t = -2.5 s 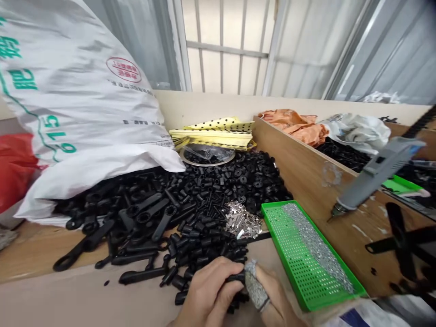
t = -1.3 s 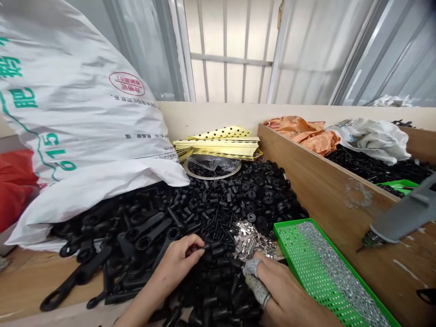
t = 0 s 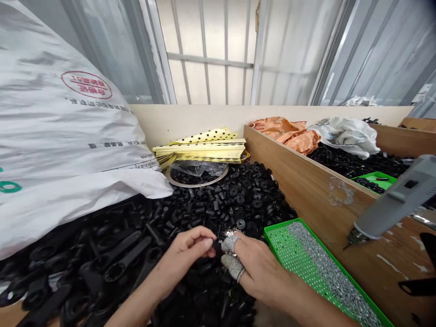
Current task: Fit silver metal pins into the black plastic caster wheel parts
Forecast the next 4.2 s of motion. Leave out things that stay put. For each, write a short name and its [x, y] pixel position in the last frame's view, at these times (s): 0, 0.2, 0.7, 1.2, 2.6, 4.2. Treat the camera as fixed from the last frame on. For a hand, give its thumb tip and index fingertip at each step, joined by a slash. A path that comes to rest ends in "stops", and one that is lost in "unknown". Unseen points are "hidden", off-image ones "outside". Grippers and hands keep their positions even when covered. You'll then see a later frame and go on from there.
black plastic cylindrical part: [217, 247] [223, 253] [222, 250] [231, 260] hidden hidden
left hand: [211, 239]/[216, 243] [227, 248]/[228, 251] [220, 241]/[222, 243] [235, 256]/[232, 258] [188, 221]/[192, 218] unknown
right hand: [239, 263]/[231, 266] [235, 261]/[230, 262] [244, 267]/[237, 270] [243, 272]/[235, 267] [252, 272]/[245, 276] unknown

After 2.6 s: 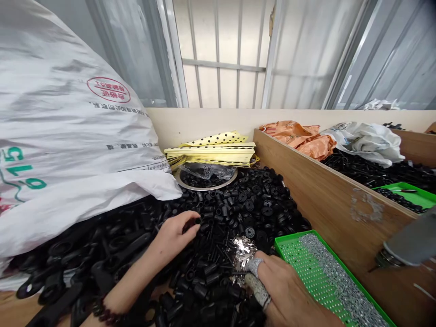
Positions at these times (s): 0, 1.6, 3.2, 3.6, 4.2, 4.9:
black plastic cylindrical part: [193, 223] hidden hidden [222, 318] [178, 263] [188, 262]

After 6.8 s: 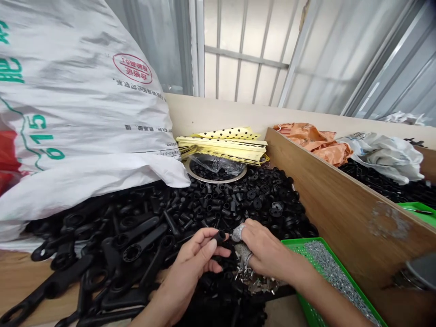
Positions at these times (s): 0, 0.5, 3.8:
black plastic cylindrical part: [219, 238] [226, 242] outside
left hand: [219, 238]/[219, 234] [230, 245]/[227, 240] outside
right hand: [254, 247]/[242, 248] [269, 275]/[255, 275] outside

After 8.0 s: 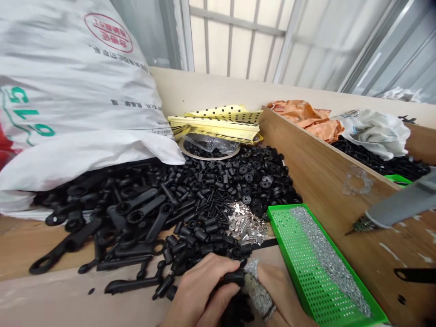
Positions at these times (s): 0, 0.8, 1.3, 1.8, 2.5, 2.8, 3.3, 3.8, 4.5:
black plastic cylindrical part: [235, 277] [209, 222] hidden hidden hidden hidden hidden hidden hidden
black plastic cylindrical part: hidden hidden hidden hidden hidden hidden hidden [220, 197] [236, 245]
thin dark pin: hidden hidden hidden [243, 209] [248, 206] [242, 211] [242, 209] [242, 220] hidden
left hand: [233, 285]/[244, 274] [203, 221]/[208, 218] [221, 204]/[221, 211] [237, 204]/[240, 206] [214, 202]/[219, 201] [197, 204]/[200, 205] [203, 191]/[207, 192] [218, 195]/[222, 192] [234, 247]/[243, 242]
right hand: [242, 296]/[239, 294] [266, 252]/[256, 251] [264, 243]/[253, 242] [257, 223]/[251, 226] [261, 215]/[259, 227] [263, 228]/[261, 234] [262, 228]/[259, 233] [260, 236]/[254, 240] [253, 266]/[247, 264]

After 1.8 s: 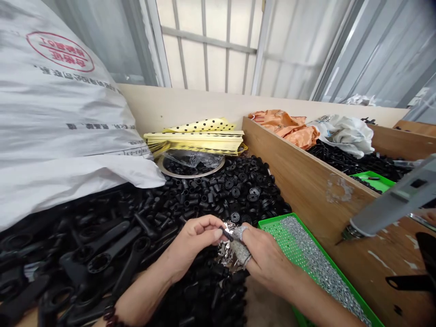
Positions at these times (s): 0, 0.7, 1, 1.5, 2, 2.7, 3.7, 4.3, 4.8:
black plastic cylindrical part: hidden hidden hidden hidden [204, 224] [224, 286] [217, 316] [215, 315] [218, 323]
thin dark pin: [230, 235] [235, 231] [229, 237] [229, 235] [229, 249] hidden hidden hidden hidden
left hand: [223, 231]/[226, 232] [197, 230]/[204, 227] [180, 231]/[184, 231] [186, 215]/[192, 216] [202, 221]/[206, 217] [219, 295]/[230, 284] [219, 322]/[228, 317] [211, 321]/[218, 305] outside/[224, 318]
right hand: [247, 249]/[240, 254] [250, 240]/[249, 255] [254, 255]/[252, 264] [253, 255]/[249, 263] [250, 267]/[244, 274] [246, 309]/[238, 307] outside outside outside

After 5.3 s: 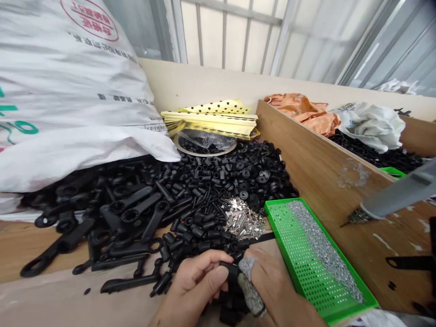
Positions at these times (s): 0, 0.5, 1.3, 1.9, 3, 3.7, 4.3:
black plastic cylindrical part: [230, 271] [230, 273] [224, 276] [223, 279] [232, 299] [227, 290] [196, 206]
left hand: [230, 265]/[234, 266] [227, 276]/[238, 269] [224, 281]/[233, 273] [224, 283]/[235, 274] [229, 308]/[242, 291] [220, 295]/[231, 280] [196, 206]/[200, 206]
right hand: [245, 292]/[241, 291] [245, 292]/[237, 264] [244, 285]/[231, 264] [242, 298]/[230, 284] [235, 281]/[229, 308] unknown

